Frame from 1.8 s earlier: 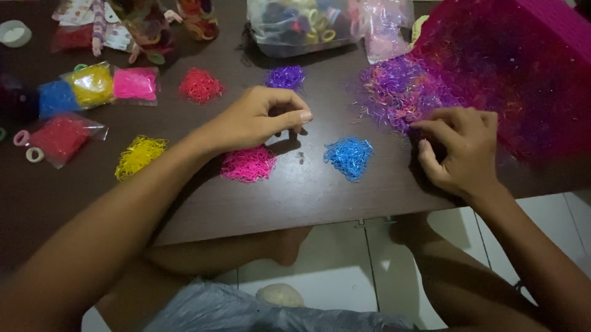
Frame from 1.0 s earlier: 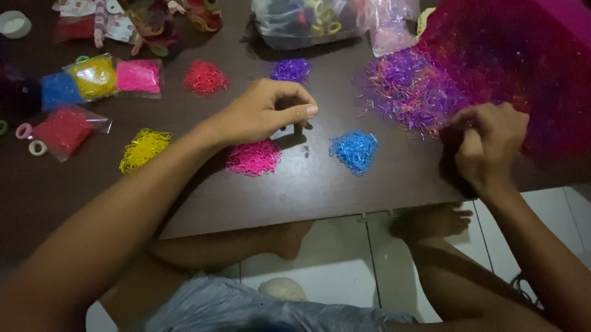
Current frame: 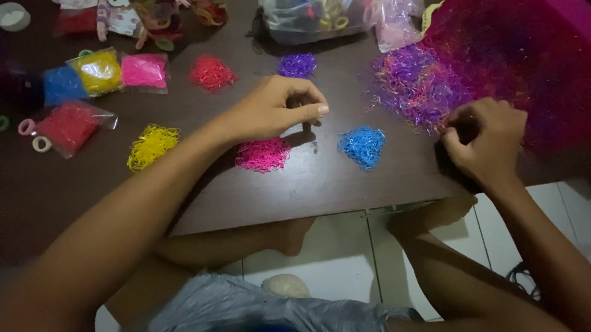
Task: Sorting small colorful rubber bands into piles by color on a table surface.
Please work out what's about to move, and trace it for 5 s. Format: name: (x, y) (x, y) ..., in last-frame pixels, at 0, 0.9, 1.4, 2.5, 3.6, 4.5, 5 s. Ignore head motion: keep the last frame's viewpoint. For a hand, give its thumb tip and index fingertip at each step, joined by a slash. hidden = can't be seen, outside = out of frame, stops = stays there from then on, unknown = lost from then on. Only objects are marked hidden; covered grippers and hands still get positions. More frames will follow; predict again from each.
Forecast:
pile of mixed-color rubber bands: (418, 86) (399, 67) (379, 75) (412, 82) (392, 77) (383, 70) (383, 70)
left hand: (323, 112)/(325, 114) (322, 117)/(324, 115) (320, 119)/(322, 116) stops
right hand: (448, 128)/(454, 123) (402, 95)/(401, 95) (359, 95)/(384, 44) (445, 67)/(459, 72) (409, 92)/(404, 80) (416, 100)/(414, 97) (415, 98)/(416, 89)

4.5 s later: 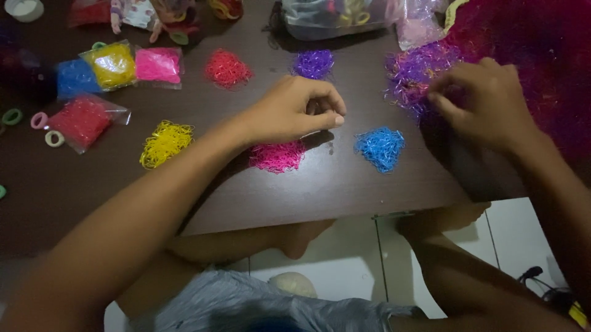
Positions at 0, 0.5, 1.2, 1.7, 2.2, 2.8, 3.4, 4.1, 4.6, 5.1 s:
left hand: (337, 123)/(341, 116) (338, 121)/(341, 115) (337, 123)/(340, 118) (337, 125)/(340, 119) (337, 124)/(341, 119) (338, 124)/(342, 117) (336, 125)/(341, 119) (336, 126)/(341, 116) (341, 125)/(348, 105) (336, 124)/(339, 109)
right hand: (436, 99)/(435, 97) (435, 98)/(437, 88) (423, 83)/(428, 85) (433, 82)/(438, 86) (404, 89)/(416, 87) (429, 100)/(405, 82) (406, 103)/(404, 94) (404, 92)/(409, 92) (370, 93)/(378, 96) (418, 80)/(427, 74)

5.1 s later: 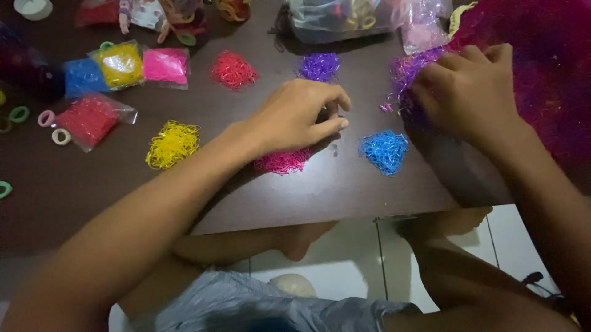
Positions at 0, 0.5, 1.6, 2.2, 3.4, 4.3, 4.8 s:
left hand: (339, 123)/(342, 108) (337, 125)/(341, 111) (342, 122)/(350, 99) (361, 114)/(362, 107) (244, 58)/(231, 48) (276, 57)/(273, 53) (298, 66)/(297, 55)
right hand: (421, 80)/(430, 75) (431, 77)/(435, 78) (405, 91)/(401, 89) (373, 118)/(371, 115) outside (403, 89)/(396, 79) (394, 92)/(401, 78)

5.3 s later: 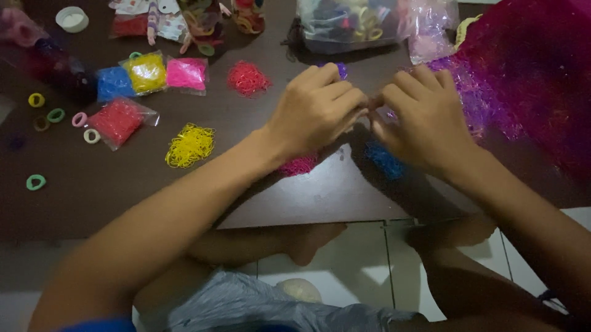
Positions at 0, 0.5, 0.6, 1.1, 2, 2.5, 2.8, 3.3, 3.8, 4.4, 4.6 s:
left hand: (363, 106)/(359, 98) (330, 80)/(336, 71) (331, 82)/(337, 68) (333, 87)/(340, 69) stops
right hand: (378, 111)/(381, 103) (433, 111)/(424, 88) (433, 126)/(420, 101) (421, 132)/(402, 114) (407, 127)/(385, 118) (456, 116)/(455, 102) (470, 156)/(458, 145) (438, 152)/(439, 144) (397, 160)/(395, 130) (418, 129)/(408, 121) (417, 117)/(417, 110)

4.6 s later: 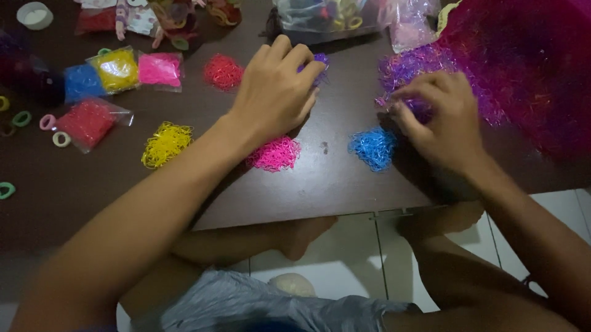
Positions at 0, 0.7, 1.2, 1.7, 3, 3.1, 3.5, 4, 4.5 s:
small tangle of pink rubber bands: (381, 101) (378, 102) (397, 87) (375, 113) (402, 116) (402, 116) (412, 114) (403, 122) hidden
left hand: (314, 81)/(320, 60) (313, 82)/(318, 61) (315, 83)/(320, 64) (365, 131)/(369, 108) (346, 121)/(348, 120) (351, 118)/(351, 118) (379, 98)/(384, 93) (391, 127)/(389, 117) (358, 107)/(358, 104)
right hand: (400, 107)/(399, 100) (388, 104)/(392, 97) (405, 89)/(406, 87) (383, 118)/(382, 114) (403, 114)/(406, 116) (401, 115)/(405, 118) (407, 118)/(408, 117) (396, 118)/(399, 118) (391, 130)/(394, 131)

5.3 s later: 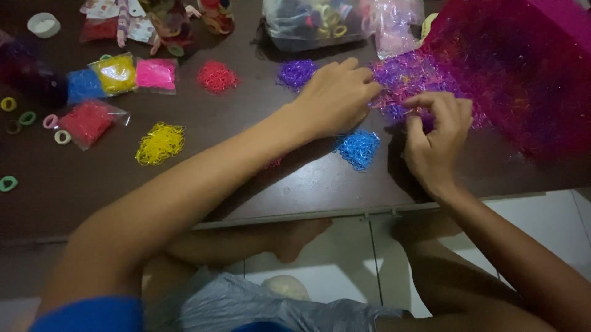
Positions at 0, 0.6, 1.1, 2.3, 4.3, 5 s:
pink rubber band: hidden hidden hidden hidden (371, 127) (396, 157)
left hand: (365, 100)/(368, 89) (369, 105)/(372, 96) (370, 100)/(372, 95) (368, 107)/(370, 97) (306, 291)/(309, 291) (314, 159)/(325, 147)
right hand: (416, 117)/(405, 106) (409, 118)/(402, 111) (408, 119)/(404, 109) (409, 118)/(405, 108) (377, 118)/(384, 125) (396, 147)/(393, 142)

